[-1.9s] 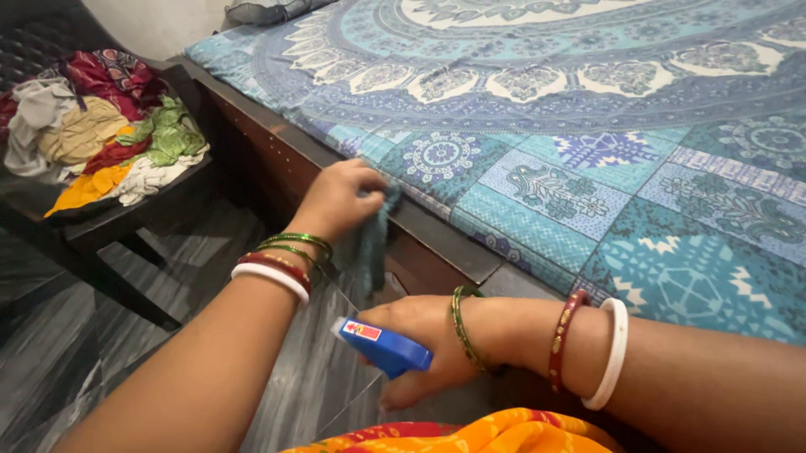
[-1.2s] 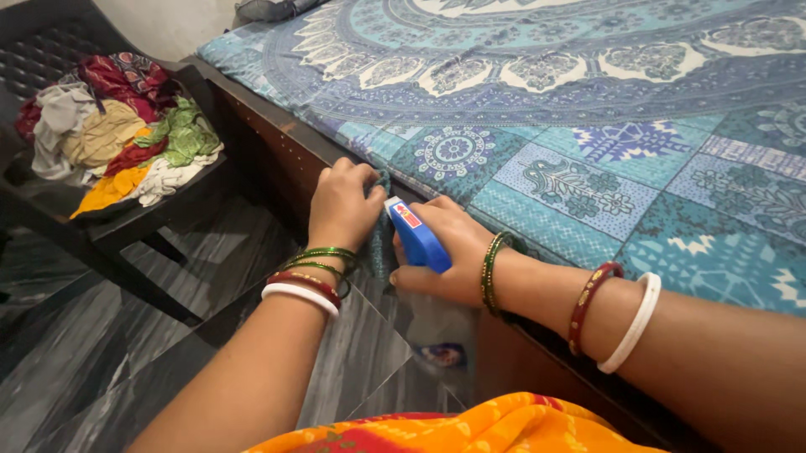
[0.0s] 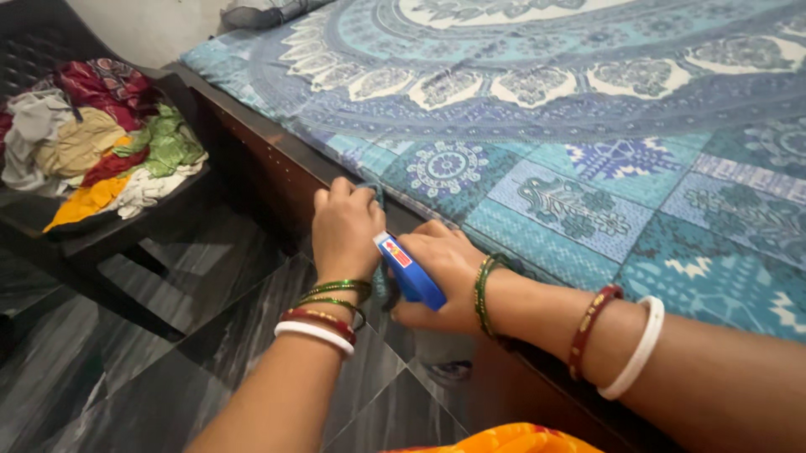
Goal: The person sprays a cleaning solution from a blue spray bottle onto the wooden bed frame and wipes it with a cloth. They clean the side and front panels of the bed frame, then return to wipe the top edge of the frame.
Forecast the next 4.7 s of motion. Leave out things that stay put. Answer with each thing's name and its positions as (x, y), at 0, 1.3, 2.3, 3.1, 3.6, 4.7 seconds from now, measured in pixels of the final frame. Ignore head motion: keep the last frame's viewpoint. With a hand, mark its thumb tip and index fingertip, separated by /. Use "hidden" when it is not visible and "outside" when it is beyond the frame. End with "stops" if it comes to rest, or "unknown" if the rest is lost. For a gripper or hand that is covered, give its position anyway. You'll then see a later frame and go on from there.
teal cleaning cloth: (380, 245) (365, 186) (325, 156) (375, 213) (360, 223) (294, 144)
left hand: (372, 201)/(370, 195) (360, 198)/(362, 196) (322, 167)/(315, 162) (373, 198)/(365, 191) (347, 165)/(340, 163) (292, 149)/(284, 147)
right hand: (400, 315)/(397, 272) (402, 322)/(399, 275) (404, 327)/(402, 281) (407, 332)/(402, 285) (412, 334)/(397, 285) (408, 318)/(396, 268)

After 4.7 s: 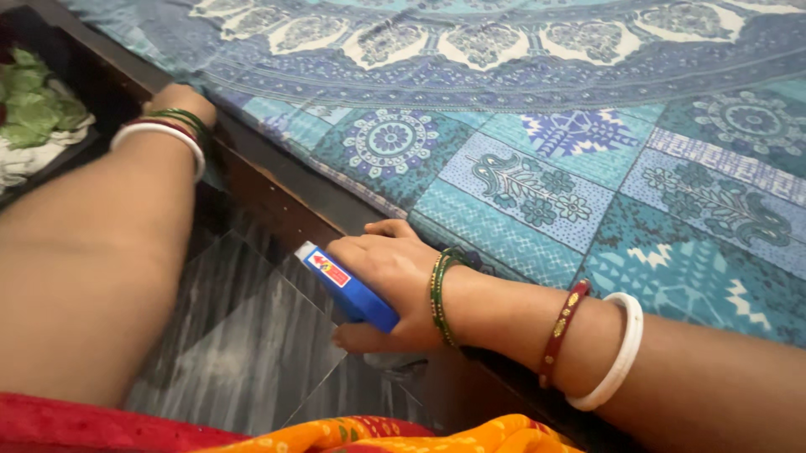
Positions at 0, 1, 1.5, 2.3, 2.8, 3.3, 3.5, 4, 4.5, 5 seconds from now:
spray bottle with blue head: (371, 321) (357, 324) (370, 328) (360, 304) (376, 323) (377, 313) (366, 306) (334, 265) (336, 255) (346, 250)
teal cleaning cloth: (206, 101) (276, 149) (216, 121) (193, 78) (220, 115) (211, 106) (188, 93) (155, 87) (158, 82) (218, 110)
left hand: (205, 108)/(195, 104) (294, 172)/(288, 170) (237, 132)/(233, 136) (196, 108)/(198, 103) (250, 132)/(245, 139) (233, 122)/(229, 129) (205, 106)/(204, 113) (167, 104)/(162, 100) (171, 98)/(164, 101) (243, 128)/(241, 135)
right hand: (346, 346)/(330, 280) (316, 337)/(315, 278) (326, 340)/(324, 283) (334, 327)/(325, 280) (346, 343)/(335, 290) (343, 335)/(337, 281) (334, 325)/(336, 273) (308, 293)/(307, 246) (304, 262)/(311, 227) (307, 250)/(313, 214)

